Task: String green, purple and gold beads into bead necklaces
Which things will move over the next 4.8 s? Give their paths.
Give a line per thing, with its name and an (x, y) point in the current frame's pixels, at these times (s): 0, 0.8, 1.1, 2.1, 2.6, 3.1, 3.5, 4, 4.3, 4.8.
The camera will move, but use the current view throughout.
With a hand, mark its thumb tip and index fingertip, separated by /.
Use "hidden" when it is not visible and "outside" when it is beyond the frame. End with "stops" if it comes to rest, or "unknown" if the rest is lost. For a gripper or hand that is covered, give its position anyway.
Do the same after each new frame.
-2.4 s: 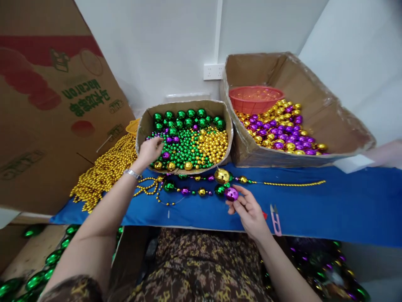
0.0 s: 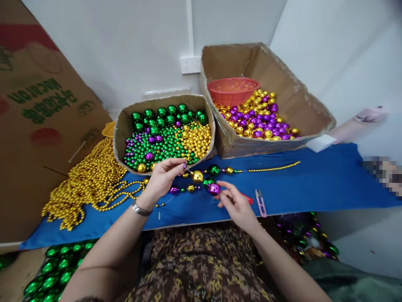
green, purple and gold bead necklace: (191, 189) (191, 189) (191, 189) (192, 193) (191, 199) (190, 194) stops
long beading needle: (190, 171) (218, 174) (231, 175) (285, 154) (288, 144) (306, 154) (291, 142) (274, 149) (266, 151) (254, 152)
medium purple bead: (214, 189) (224, 192) (208, 192) stops
medium gold bead: (198, 177) (222, 186) (223, 193) stops
small purple bead: (184, 166) hidden hidden (231, 194) stops
left hand: (185, 165)/(185, 160) (232, 169)/(233, 170) (230, 178)/(232, 166) (190, 201)/(192, 186) (225, 200)/(231, 192) (221, 195)/(227, 187) (220, 189)/(221, 177) (195, 156)/(194, 150) (188, 145)/(187, 137) (189, 138)/(185, 138)
right hand: (222, 194)/(217, 182) (233, 185)/(227, 174) (238, 176)/(233, 180) (277, 170)/(272, 173) (276, 166)/(272, 168) (298, 163)/(294, 169) (281, 164)/(275, 168) (268, 170)/(262, 173) (263, 171)/(257, 174) (254, 171)/(248, 173)

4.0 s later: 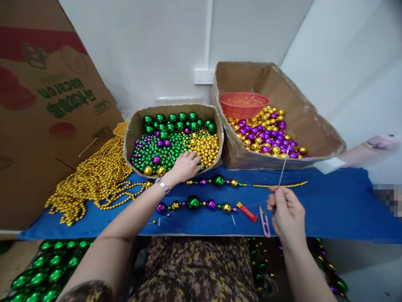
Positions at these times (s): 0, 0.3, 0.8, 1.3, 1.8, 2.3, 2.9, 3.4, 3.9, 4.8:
long beading needle: (283, 168) (275, 169) (263, 168) (250, 165) (243, 162) (239, 161) (234, 164) (234, 162) (239, 164) (220, 172)
large green bead: hidden hidden hidden hidden hidden hidden hidden hidden (192, 124) (195, 154)
left hand: (202, 165)/(201, 159) (195, 153)/(195, 145) (197, 146)/(193, 146) (198, 133)/(198, 132) (190, 133)/(189, 128) (193, 136)/(190, 132) (199, 157)/(196, 156) (191, 135)/(189, 132) (198, 130)/(191, 123) (190, 144)/(199, 148)
right hand: (277, 189)/(270, 190) (272, 188)/(264, 190) (261, 187)/(255, 188) (251, 182)/(245, 184) (245, 179)/(240, 181) (240, 176)/(235, 179) (237, 180)/(231, 183) (237, 178)/(231, 181) (243, 181)/(238, 183) (231, 183)/(226, 181)

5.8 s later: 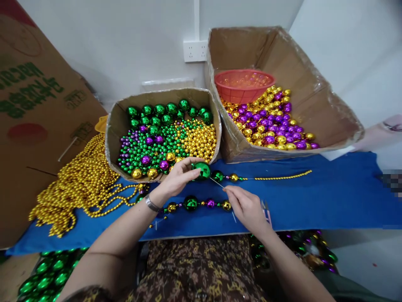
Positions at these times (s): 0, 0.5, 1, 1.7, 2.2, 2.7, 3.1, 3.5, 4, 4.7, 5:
long beading needle: (215, 180) (213, 171) (215, 170) (209, 171) (221, 173) (220, 175) (220, 177) (219, 180) (210, 182) (211, 183) (215, 186)
large green bead: (202, 171) (223, 181) (224, 180) (220, 181) (231, 179) (236, 191) (228, 196) (230, 200) stops
medium purple bead: hidden hidden hidden hidden (164, 166) (164, 166) (164, 166) (165, 164) (191, 165) (195, 168) (203, 174)
small gold bead: hidden hidden hidden (199, 160) (218, 169) (231, 191) hidden hidden hidden hidden hidden
left hand: (201, 171)/(204, 160) (196, 156)/(197, 152) (199, 151)/(201, 147) (200, 162)/(200, 157) (217, 170)/(215, 163) (229, 186)/(231, 186) (232, 182)/(234, 181) (167, 167)/(166, 162) (188, 162)/(188, 158) (196, 167)/(192, 161) (208, 179)/(197, 166)
right hand: (228, 193)/(221, 189) (233, 192)/(228, 192) (236, 192)/(231, 192) (233, 194)/(227, 194) (244, 192)/(237, 188) (244, 195)/(239, 192) (233, 193)/(228, 187) (230, 195)/(224, 190) (226, 201)/(219, 194) stops

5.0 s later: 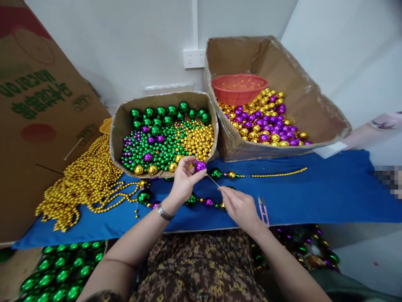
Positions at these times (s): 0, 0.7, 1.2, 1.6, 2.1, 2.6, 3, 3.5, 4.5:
long beading needle: (212, 180) (213, 168) (218, 166) (217, 167) (217, 168) (215, 169) (214, 171) (212, 171) hidden
medium purple bead: (200, 167) (221, 177) (228, 178) (227, 178) (226, 179) (224, 180) (223, 181) (221, 180) (246, 180)
small green bead: hidden hidden hidden hidden hidden hidden (185, 147) (202, 160) hidden
left hand: (206, 171)/(196, 160) (206, 168)/(202, 156) (179, 140)/(182, 139) (196, 161)/(196, 160) (175, 159)/(175, 161) (180, 148)/(182, 148) (186, 148)/(188, 145) (201, 161)/(202, 156) (243, 174)/(244, 172)
right hand: (223, 192)/(217, 188) (229, 189)/(223, 185) (234, 188)/(229, 186) (234, 188)/(228, 186) (234, 189)/(228, 187) (231, 189)/(226, 186) (231, 190)/(226, 188) (230, 190)/(225, 189) (246, 183)/(240, 182)

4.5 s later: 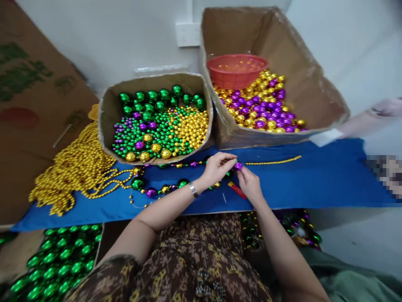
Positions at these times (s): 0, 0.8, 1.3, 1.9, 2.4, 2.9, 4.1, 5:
green, purple and gold bead necklace: (183, 185) (200, 177) (212, 179) (218, 182) (219, 178) (217, 176) (194, 196) (191, 195)
long beading needle: hidden hidden (294, 143) (292, 182) stops
large green bead: hidden hidden hidden (226, 171) (243, 167) (236, 164) hidden hidden
medium gold bead: (216, 189) (216, 189) (216, 189) (216, 189) (223, 183) (221, 180) (208, 191) (207, 193)
medium purple bead: (238, 167) (240, 166) (241, 166) (234, 163) (248, 160) (244, 166) (215, 182) (197, 186)
left hand: (235, 160)/(236, 158) (243, 165)/(241, 168) (253, 159)/(246, 162) (247, 151)/(240, 153) (254, 144)/(247, 145) (244, 143)/(240, 148) (221, 162)/(216, 165) (222, 170)/(218, 174)
right hand: (238, 170)/(232, 169) (247, 163)/(243, 159) (310, 132)/(304, 135) (311, 164)/(309, 164) (308, 159)/(305, 157) (304, 151)/(300, 150) (221, 161)/(220, 162) (213, 156)/(199, 142)

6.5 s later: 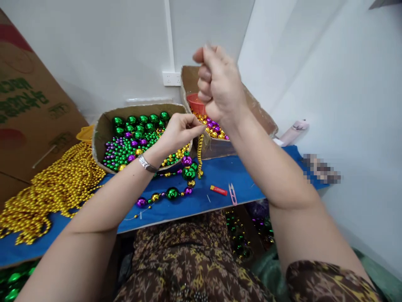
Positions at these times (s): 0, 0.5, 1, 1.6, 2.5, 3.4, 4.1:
green, purple and gold bead necklace: (182, 180) (173, 179) (183, 193) (179, 189) (177, 187) (176, 187) (174, 189)
large green bead: (189, 174) (177, 164) (196, 195) (181, 194) (179, 188) (182, 186) (177, 192)
medium purple bead: (188, 190) (178, 183) hidden hidden hidden hidden hidden
medium gold bead: (191, 182) (177, 177) hidden hidden hidden hidden hidden
medium purple bead: (187, 161) (178, 145) (191, 182) (182, 182) hidden hidden (180, 179)
left hand: (206, 128)/(201, 134) (202, 119)/(197, 125) (209, 165)/(205, 167) (197, 162)/(195, 167) (191, 166)/(194, 163) (190, 167)/(195, 164) (176, 162)/(174, 168)

